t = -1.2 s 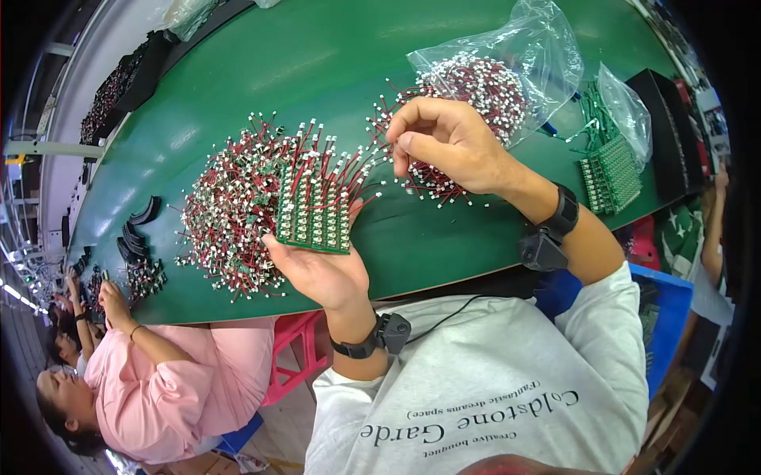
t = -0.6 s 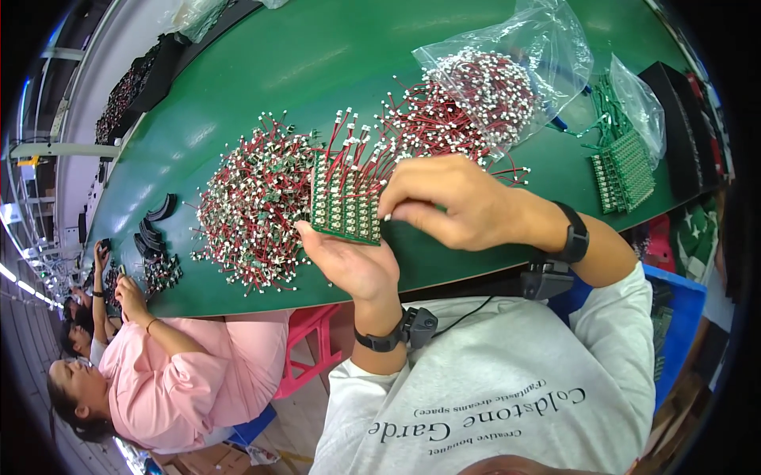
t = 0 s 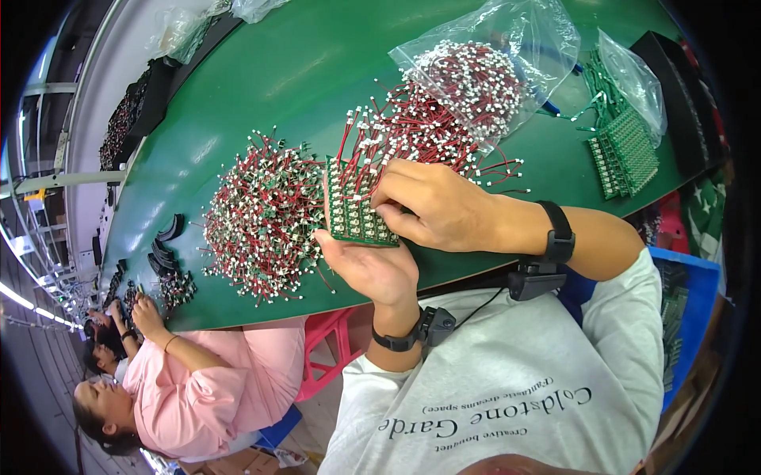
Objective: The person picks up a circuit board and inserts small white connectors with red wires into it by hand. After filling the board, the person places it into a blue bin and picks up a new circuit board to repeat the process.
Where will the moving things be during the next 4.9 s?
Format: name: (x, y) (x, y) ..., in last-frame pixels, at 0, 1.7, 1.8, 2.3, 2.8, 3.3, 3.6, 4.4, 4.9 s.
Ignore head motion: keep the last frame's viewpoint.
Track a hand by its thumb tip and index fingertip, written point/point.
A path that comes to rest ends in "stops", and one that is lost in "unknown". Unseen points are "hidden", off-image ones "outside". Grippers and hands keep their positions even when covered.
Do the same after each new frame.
green circuit board with white sockets: (359, 207) (322, 226) (320, 227) (318, 230) (324, 224) (360, 204) (335, 211) (348, 218) (356, 216)
red wire with white connectors: hidden hidden hidden hidden hidden hidden hidden (379, 228) (380, 202)
left hand: (311, 241)/(335, 183) (270, 264)/(276, 204) (270, 264)/(276, 204) (268, 258)/(274, 206) (277, 249)/(289, 194) (332, 230)/(324, 180) (307, 241)/(309, 184) (290, 252)/(319, 187) (302, 250)/(342, 189)
right hand: (387, 215)/(383, 205) (418, 183)/(415, 167) (419, 186)/(415, 169) (380, 180)/(379, 165) (382, 157)/(372, 141) (428, 126)/(419, 120) (439, 105)/(430, 99) (391, 239)/(390, 232) (393, 226)/(395, 217)

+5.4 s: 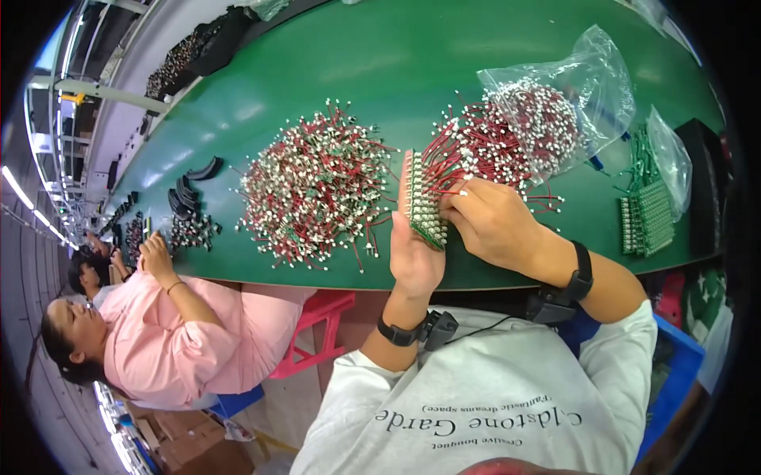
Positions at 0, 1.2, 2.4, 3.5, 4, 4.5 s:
green circuit board with white sockets: (424, 202) (400, 196) (347, 185) (363, 198) (367, 197) (326, 219)
red wire with white connectors: hidden hidden (398, 161) (399, 196) (401, 196) hidden
left hand: (377, 211)/(419, 165) (348, 203)/(379, 158) (287, 212)/(317, 152) (305, 223)/(337, 159) (310, 219)/(335, 159) (279, 240)/(294, 189)
right hand: (449, 212)/(449, 205) (463, 184)/(465, 173) (415, 189)/(407, 176) (409, 215)/(406, 199) (415, 208)/(410, 192) (481, 130)/(468, 114)

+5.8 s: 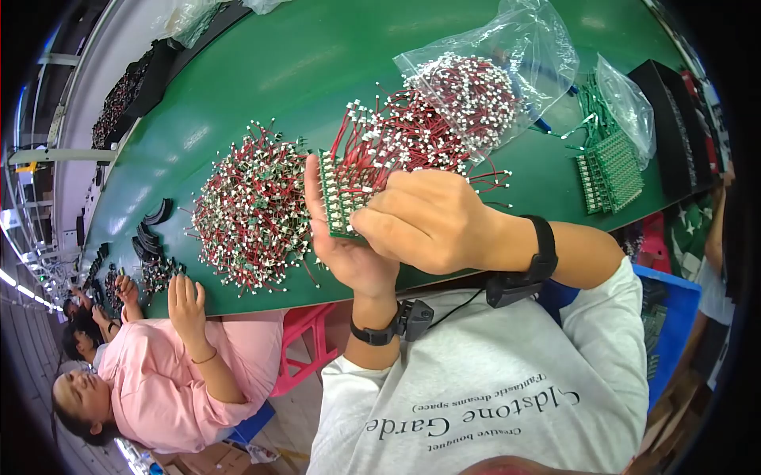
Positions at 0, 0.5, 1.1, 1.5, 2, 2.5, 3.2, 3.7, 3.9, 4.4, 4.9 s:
green circuit board with white sockets: (348, 199) (351, 202) (358, 213) (329, 218) (284, 233) (329, 207) (358, 199) (355, 209) (358, 206) (355, 206) (300, 227)
red wire with white connectors: (352, 216) (366, 209) (373, 193) hidden hidden hidden hidden hidden hidden hidden hidden
red wire with white connectors: hidden hidden hidden hidden (373, 185) (361, 226) (378, 181) (381, 203) (383, 195) (377, 199) hidden
left hand: (303, 223)/(310, 160) (334, 231)/(322, 162) (342, 239)/(326, 168) (281, 236)/(289, 176) (227, 268)/(245, 196) (266, 233)/(294, 167) (320, 229)/(323, 157) (324, 246)/(313, 165) (344, 238)/(318, 163) (322, 233)/(311, 164) (250, 258)/(256, 197)
right hand: (380, 234)/(365, 218) (380, 213)/(384, 209) (383, 219)/(390, 213) (392, 177)/(388, 167) (379, 178)/(378, 170) (376, 223)/(369, 217) (380, 209)/(384, 197) (379, 222)/(379, 209) (382, 223)/(382, 211) (380, 214)/(376, 205) (411, 178)/(405, 170)

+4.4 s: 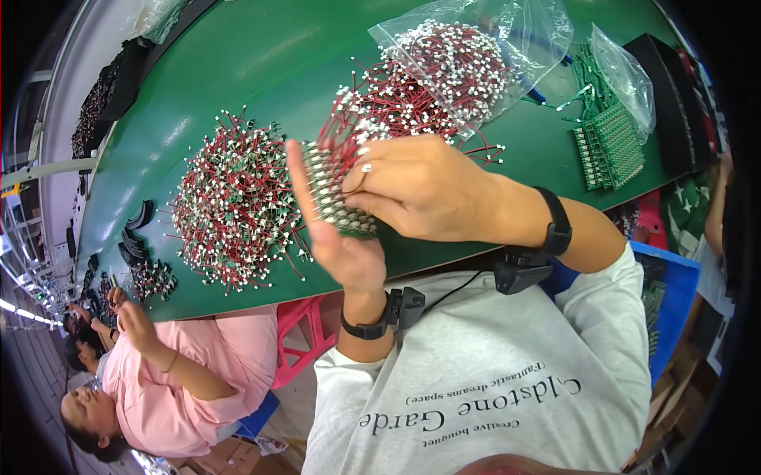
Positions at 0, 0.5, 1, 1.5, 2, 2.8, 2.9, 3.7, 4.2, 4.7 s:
green circuit board with white sockets: (334, 192) (278, 218) (281, 217) (308, 201) (327, 198) (334, 192) (336, 190) (334, 192) (339, 195) (272, 224)
red wire with white connectors: hidden (382, 153) (355, 142) (353, 169) (348, 193) (353, 186) (353, 181) (346, 182) (363, 178) hidden
left hand: (297, 227)/(285, 149) (228, 257)/(230, 191) (230, 255)/(231, 189) (253, 236)/(258, 168) (282, 233)/(279, 156) (307, 229)/(287, 152) (308, 226)/(289, 150) (302, 224)/(291, 148) (309, 224)/(299, 148) (226, 257)/(230, 189)
right hand: (363, 199)/(357, 190) (396, 156)/(388, 149) (373, 117)/(361, 107) (369, 169)/(365, 162) (363, 213)/(358, 205) (366, 211)/(363, 204) (365, 209)/(364, 200) (365, 213)/(360, 201) (366, 207)/(368, 198) (375, 164)/(366, 158)

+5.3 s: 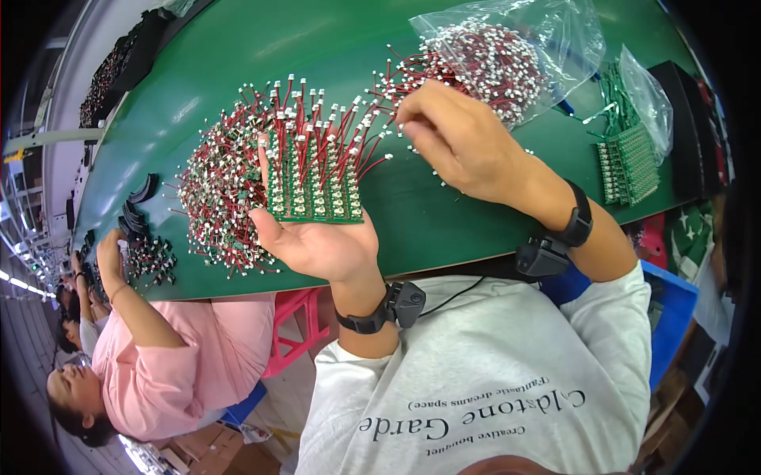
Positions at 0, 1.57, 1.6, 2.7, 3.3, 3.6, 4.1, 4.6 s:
green circuit board with white sockets: (314, 183) (370, 175) (370, 176) (305, 199) (310, 197) (313, 187) (318, 183) (336, 183)
red wire with white connectors: (400, 128) (400, 153) (399, 153) hidden hidden hidden hidden hidden
red wire with white connectors: hidden hidden hidden hidden (414, 144) (406, 140) (402, 186) (392, 164)
left hand: (250, 211)/(269, 137) (321, 199)/(320, 113) (320, 198)/(320, 114) (233, 228)/(262, 147) (238, 235)/(272, 145) (236, 230)/(267, 137) (251, 226)/(268, 129) (284, 232)/(267, 135)
right hand: (413, 126)/(408, 115) (408, 196)/(400, 184) (407, 196)/(398, 184) (439, 173)/(423, 157) (428, 145)/(423, 137) (418, 149)/(401, 136) (403, 197)/(397, 184) (402, 201)/(394, 190)

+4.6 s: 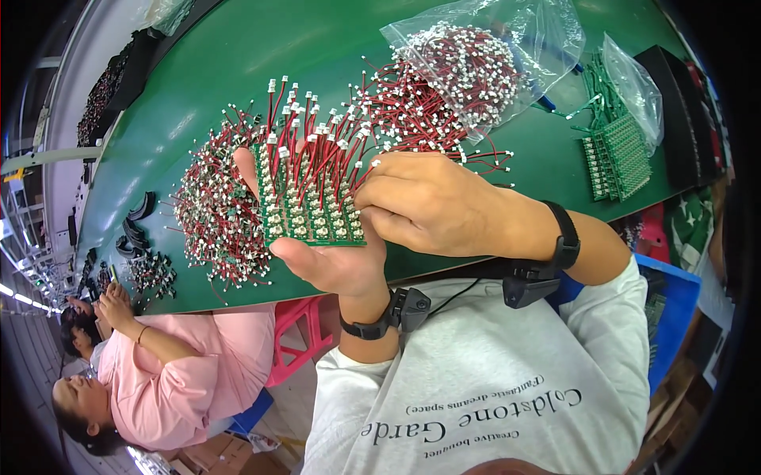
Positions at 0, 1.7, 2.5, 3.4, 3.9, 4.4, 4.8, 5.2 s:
green circuit board with white sockets: (308, 201) (277, 215) (287, 203) (293, 191) (311, 187) (327, 182) (325, 176) (327, 175)
red wire with white connectors: hidden (382, 146) (363, 149) (376, 189) (377, 160) (374, 171) (370, 174) (373, 169)
left hand: (257, 251)/(245, 157) (227, 256)/(231, 176) (232, 240)/(242, 158) (241, 232)/(236, 158) (260, 230)/(242, 148) (303, 220)/(254, 134) (287, 213)/(261, 129) (286, 209)/(262, 128)
right hand: (376, 213)/(367, 203) (407, 169)/(402, 157) (379, 146)/(375, 140) (381, 195)/(377, 181) (383, 209)/(378, 197) (390, 209)/(392, 202) stops

